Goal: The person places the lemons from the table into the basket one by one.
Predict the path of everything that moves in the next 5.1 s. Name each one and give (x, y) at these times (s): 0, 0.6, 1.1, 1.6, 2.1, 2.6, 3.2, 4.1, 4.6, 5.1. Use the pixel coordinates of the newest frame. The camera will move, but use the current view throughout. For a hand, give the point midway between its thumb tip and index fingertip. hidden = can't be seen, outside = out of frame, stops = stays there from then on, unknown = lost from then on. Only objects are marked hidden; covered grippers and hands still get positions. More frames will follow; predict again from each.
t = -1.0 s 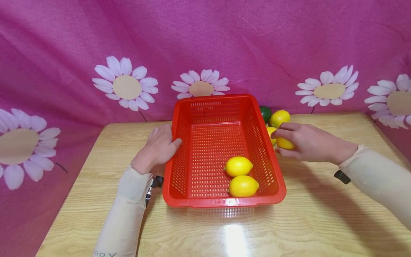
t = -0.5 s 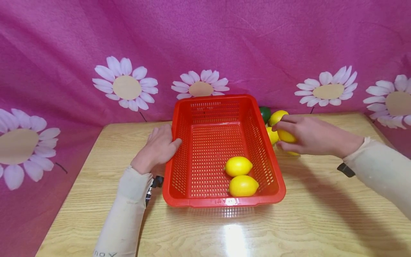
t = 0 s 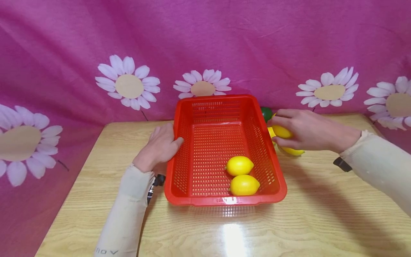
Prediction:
yellow lemon: (284, 131) (269, 130) (254, 132) (242, 137) (229, 140) (219, 144) (207, 157) (205, 161) (205, 163) (207, 168)
right hand: (270, 136) (258, 133) (244, 136) (233, 142) (220, 146) (210, 149) (200, 161) (197, 167) (198, 170) (202, 175)

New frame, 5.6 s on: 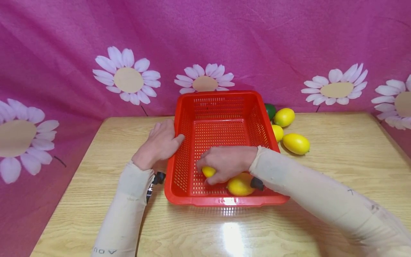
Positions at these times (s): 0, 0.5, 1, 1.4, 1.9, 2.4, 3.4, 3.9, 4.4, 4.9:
yellow lemon: (210, 171) (210, 173) (211, 176) (211, 180) (209, 181) (208, 170) stops
right hand: (205, 179) (206, 182) (203, 182) (201, 185) (202, 183) (202, 179) (200, 170) (199, 166) (200, 161) (210, 152)

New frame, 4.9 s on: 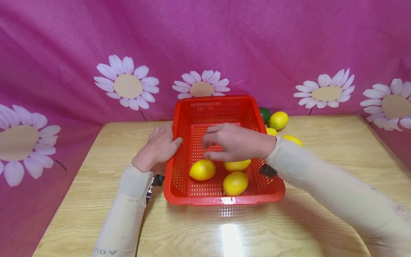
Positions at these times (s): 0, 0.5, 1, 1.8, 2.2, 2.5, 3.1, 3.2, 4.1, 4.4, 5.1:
right hand: (207, 154) (223, 143) (248, 133) (284, 135) (284, 139) (281, 140) (280, 143) (280, 144) (276, 145) stops

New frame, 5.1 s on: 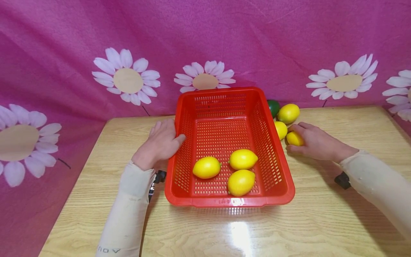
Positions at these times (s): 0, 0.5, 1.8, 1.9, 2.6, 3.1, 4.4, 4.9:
yellow lemon: (297, 139) (298, 139) (305, 137) (306, 137) (305, 136) (303, 134) (293, 129) (288, 129)
right hand: (285, 140) (286, 142) (293, 138) (294, 138) (292, 138) (289, 137) (280, 134) (276, 133)

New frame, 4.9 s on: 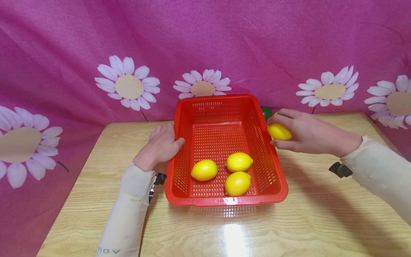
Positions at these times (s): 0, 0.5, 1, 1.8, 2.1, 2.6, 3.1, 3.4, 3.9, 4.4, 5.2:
yellow lemon: (281, 132) (274, 133) (267, 134) (253, 137) (246, 139) (236, 140) (225, 142) (222, 144) (214, 148) (209, 154) (200, 161)
right hand: (270, 136) (264, 136) (259, 138) (244, 141) (238, 142) (229, 144) (218, 148) (214, 149) (207, 152) (202, 158) (193, 165)

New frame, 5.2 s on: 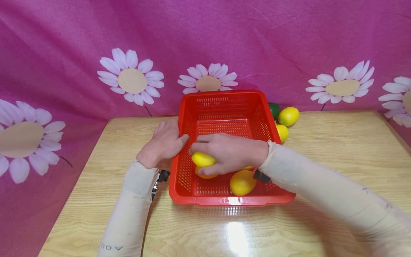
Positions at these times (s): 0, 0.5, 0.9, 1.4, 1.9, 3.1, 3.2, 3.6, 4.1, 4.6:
yellow lemon: (204, 159) (205, 162) (206, 163) (207, 165) (207, 168) (208, 172) (208, 172) (208, 175) (209, 181) (210, 181)
right hand: (198, 163) (199, 166) (200, 168) (201, 170) (201, 173) (203, 178) (203, 178) (204, 181) (205, 186) (207, 186)

